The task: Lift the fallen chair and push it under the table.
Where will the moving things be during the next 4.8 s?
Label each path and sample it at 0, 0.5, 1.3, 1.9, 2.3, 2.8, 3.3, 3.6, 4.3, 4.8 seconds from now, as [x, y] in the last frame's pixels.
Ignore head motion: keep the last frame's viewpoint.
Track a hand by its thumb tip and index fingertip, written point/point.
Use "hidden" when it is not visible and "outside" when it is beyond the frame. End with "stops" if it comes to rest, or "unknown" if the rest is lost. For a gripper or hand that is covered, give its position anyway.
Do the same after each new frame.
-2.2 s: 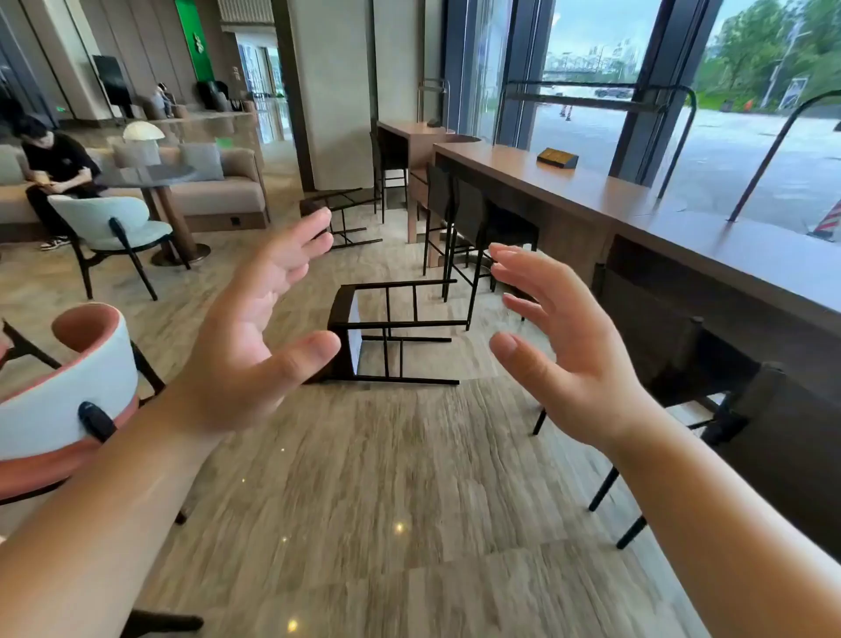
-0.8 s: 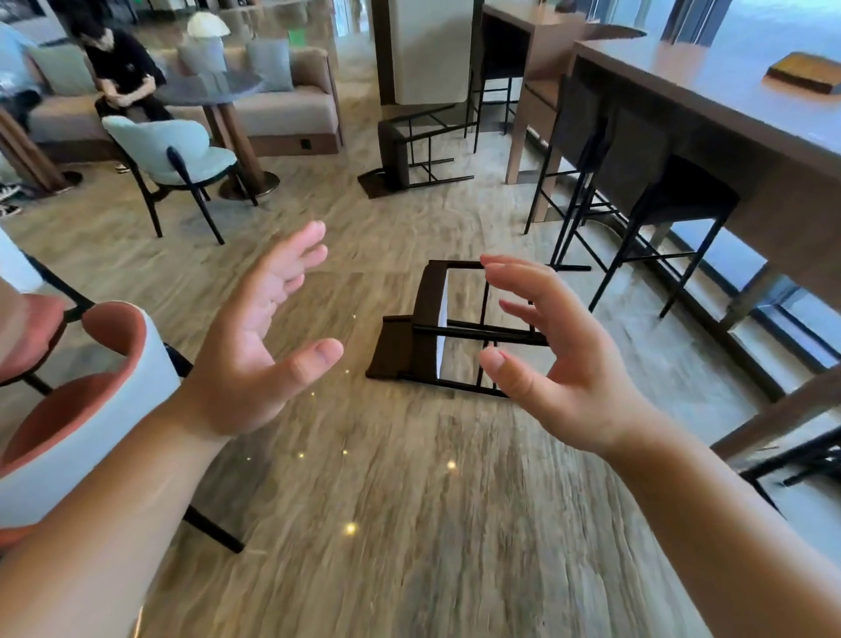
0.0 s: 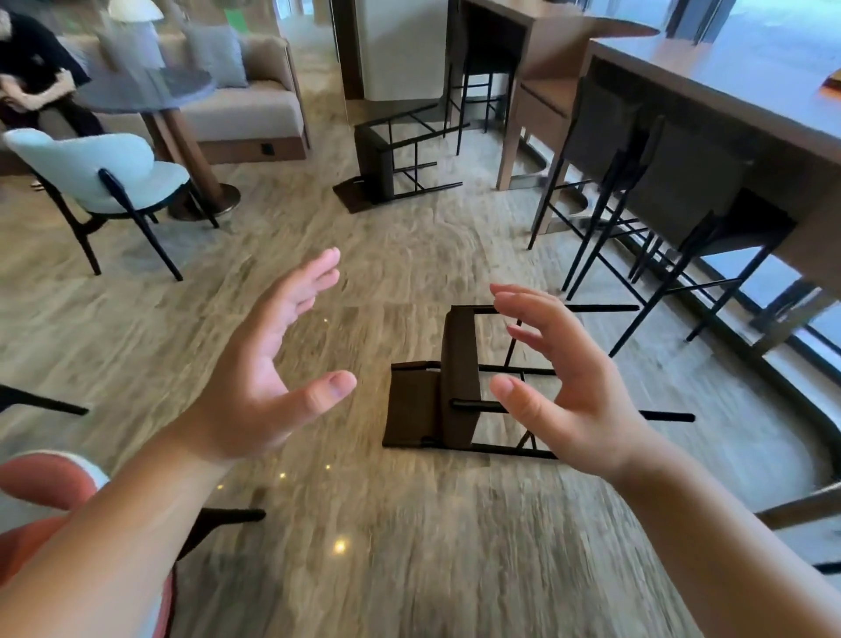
brown leather bar chair with black legs: [473, 381] [473, 381] [473, 381] [473, 381] [473, 381] [473, 381] [478, 399] [480, 401] [480, 400] [488, 400]
left hand: [354, 364]/[337, 259] [380, 205]/[376, 149] [415, 149]/[433, 125] [384, 160]/[410, 141] [399, 252]/[422, 243] [400, 354]/[416, 352] [389, 394]/[411, 388] [389, 389]/[406, 394] [394, 377]/[406, 384] [400, 377]/[415, 371]
right hand: [493, 367]/[493, 299] [451, 215]/[458, 184] [449, 165]/[470, 156] [384, 169]/[408, 166] [396, 267]/[415, 269] [401, 365]/[416, 368] [389, 414]/[410, 411] [387, 421]/[408, 413] [386, 435]/[400, 417] [390, 434]/[405, 436]

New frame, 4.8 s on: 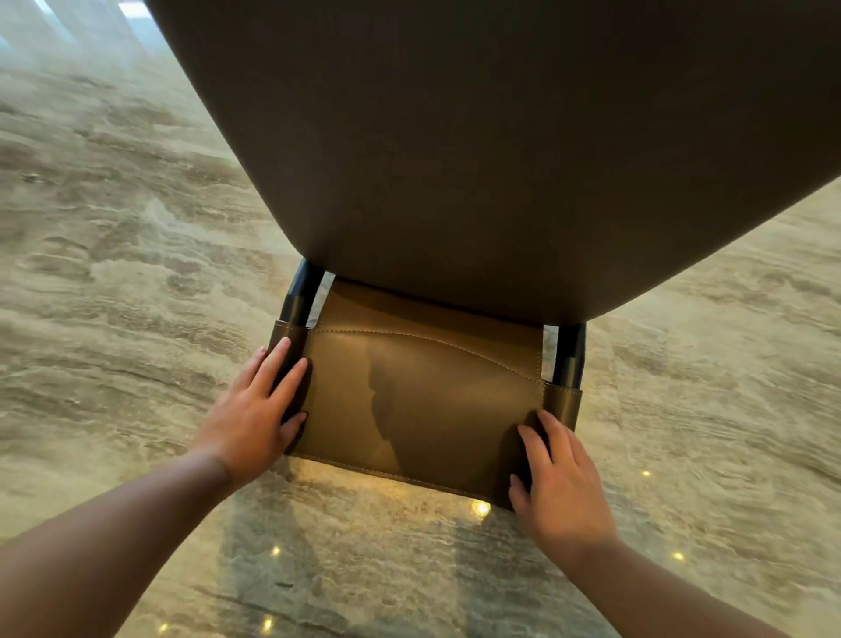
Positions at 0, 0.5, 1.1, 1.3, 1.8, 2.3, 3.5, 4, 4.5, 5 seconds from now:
brown leather bar chair with black legs: [467, 178] [461, 178] [497, 88] outside outside hidden hidden outside outside outside
left hand: [299, 425]/[296, 367] [284, 427]/[288, 343] [331, 403]/[268, 310] [288, 440]/[225, 236] outside unknown
right hand: [512, 492]/[523, 441] [514, 453]/[545, 406] [566, 400]/[603, 372] [690, 312]/[696, 303] outside unknown

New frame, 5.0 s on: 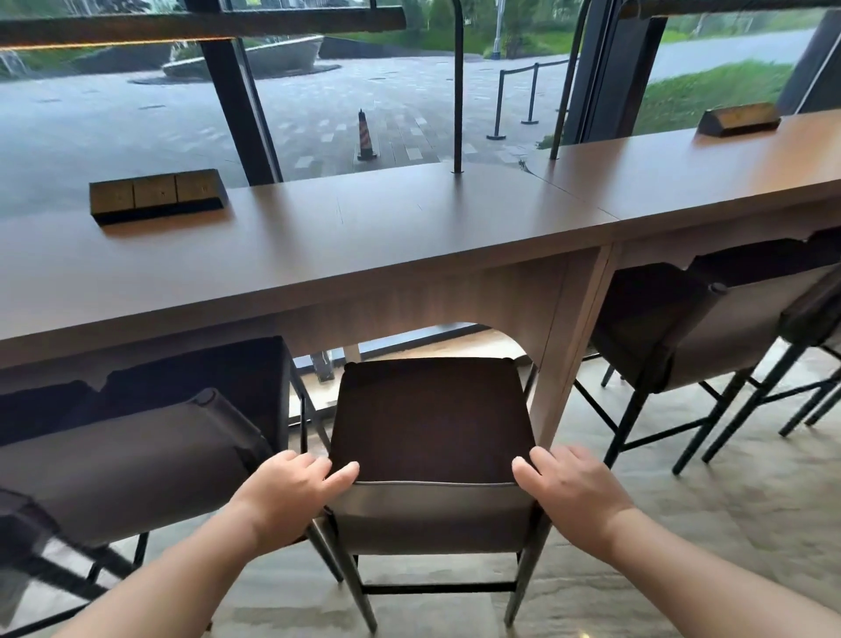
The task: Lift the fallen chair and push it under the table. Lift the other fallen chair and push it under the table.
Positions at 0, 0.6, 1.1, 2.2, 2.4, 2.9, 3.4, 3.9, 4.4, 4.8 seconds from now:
brown leather bar chair with black legs: [431, 460] [439, 416] [448, 376] [451, 356] [452, 361] [447, 360] [424, 369] [426, 371] [417, 361] [417, 361]
left hand: [279, 516]/[332, 474] [341, 469]/[372, 431] [381, 364]/[382, 368] [390, 339]/[401, 341] [399, 346]/[412, 344] [391, 355]/[400, 359] [365, 382]/[379, 373] [414, 376]/[398, 329] [280, 358]/[191, 270] outside
right hand: [576, 487]/[535, 473] [573, 378]/[551, 378] [559, 335]/[545, 339] [546, 308]/[530, 305] [554, 312]/[537, 309] [549, 311]/[533, 322] [532, 324]/[515, 326] [480, 361]/[473, 321] [327, 357]/[321, 267] outside

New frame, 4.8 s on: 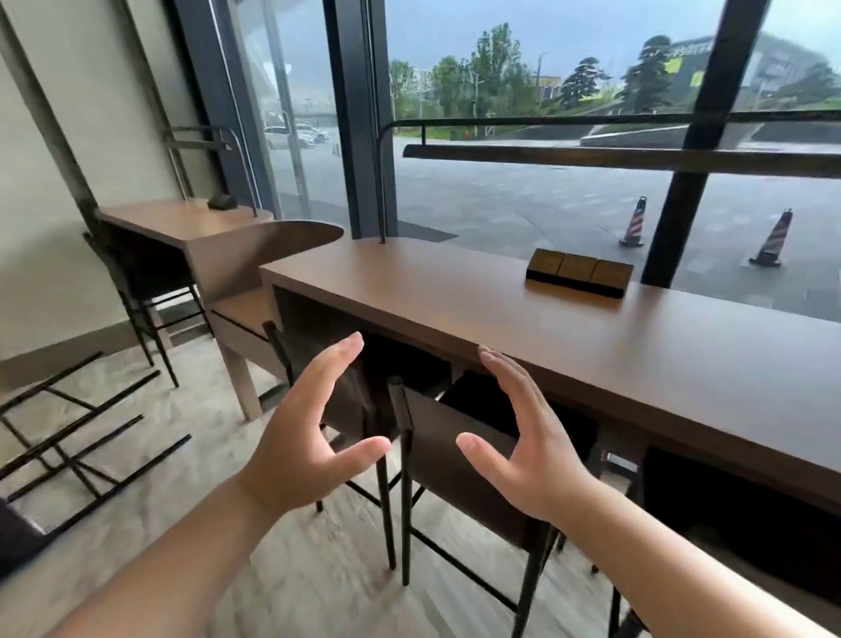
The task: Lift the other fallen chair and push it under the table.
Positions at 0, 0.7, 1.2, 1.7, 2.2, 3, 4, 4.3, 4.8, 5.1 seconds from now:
brown leather bar chair with black legs: [33, 506] [33, 506] [33, 506] [33, 506] [33, 506] [33, 506] [33, 506] [33, 506] outside outside
left hand: [391, 432]/[364, 339] outside outside outside outside outside outside outside outside outside
right hand: [459, 435]/[479, 351] [25, 351]/[51, 299] outside outside outside outside outside outside outside outside

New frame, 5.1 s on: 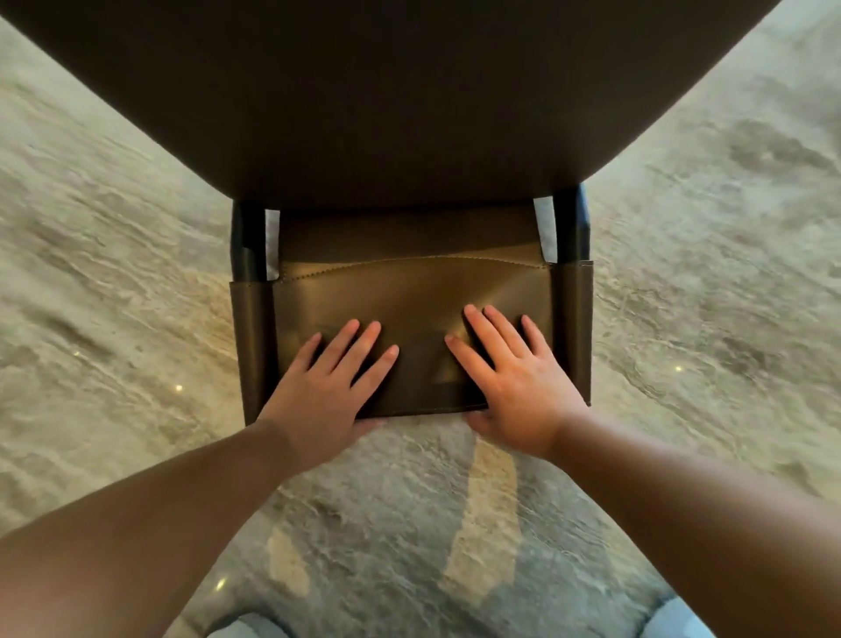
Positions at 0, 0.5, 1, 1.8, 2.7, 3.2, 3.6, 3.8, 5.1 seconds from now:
brown leather bar chair with black legs: [407, 125] [406, 115] outside hidden hidden hidden hidden hidden hidden
left hand: [382, 426]/[386, 346] [335, 404]/[377, 340] [267, 395]/[362, 321] unknown
right hand: [468, 422]/[453, 337] [482, 402]/[445, 333] [542, 384]/[470, 296] unknown

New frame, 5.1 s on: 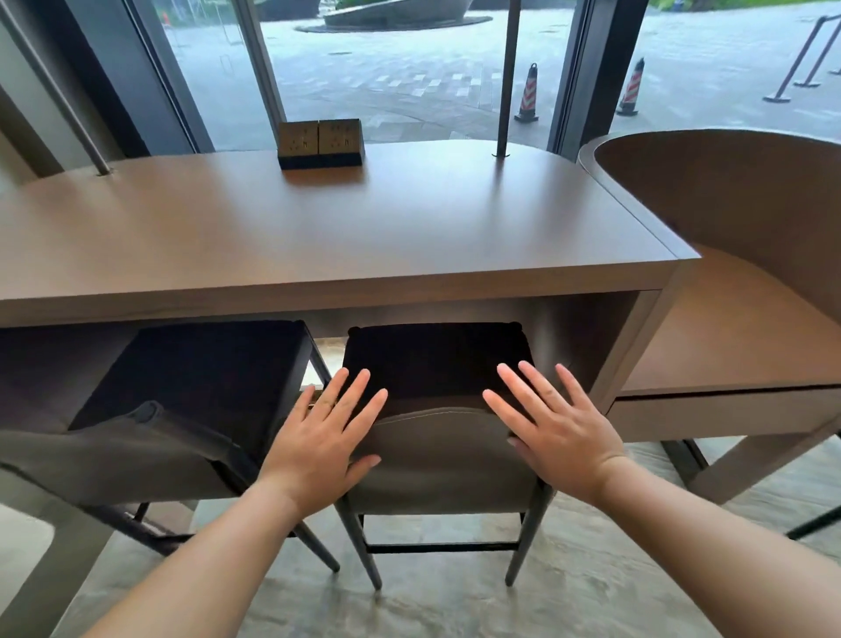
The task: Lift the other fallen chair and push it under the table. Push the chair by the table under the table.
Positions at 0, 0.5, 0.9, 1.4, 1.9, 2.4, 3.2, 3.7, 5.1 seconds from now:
brown leather bar chair with black legs: [438, 410] [434, 383] [438, 379] [444, 377] [388, 392] [306, 395] [315, 387] [296, 387] hidden
brown leather bar chair with black legs: [177, 421] [177, 421] [177, 421] [177, 421] [177, 421] [158, 415] [166, 422] [161, 416] hidden
left hand: [377, 454]/[376, 391] [374, 422]/[374, 368] [372, 415]/[369, 365] [360, 460]/[354, 390] [163, 459]/[151, 394] [139, 432]/[130, 396] [166, 410]/[151, 408] [169, 448]/[149, 416] unknown
right hand: [511, 432]/[492, 387] [503, 400]/[485, 358] [500, 396]/[481, 355] [490, 437]/[470, 378] [331, 481]/[322, 431] [280, 425]/[296, 383] [278, 403]/[304, 374] [249, 457]/[270, 402] unknown

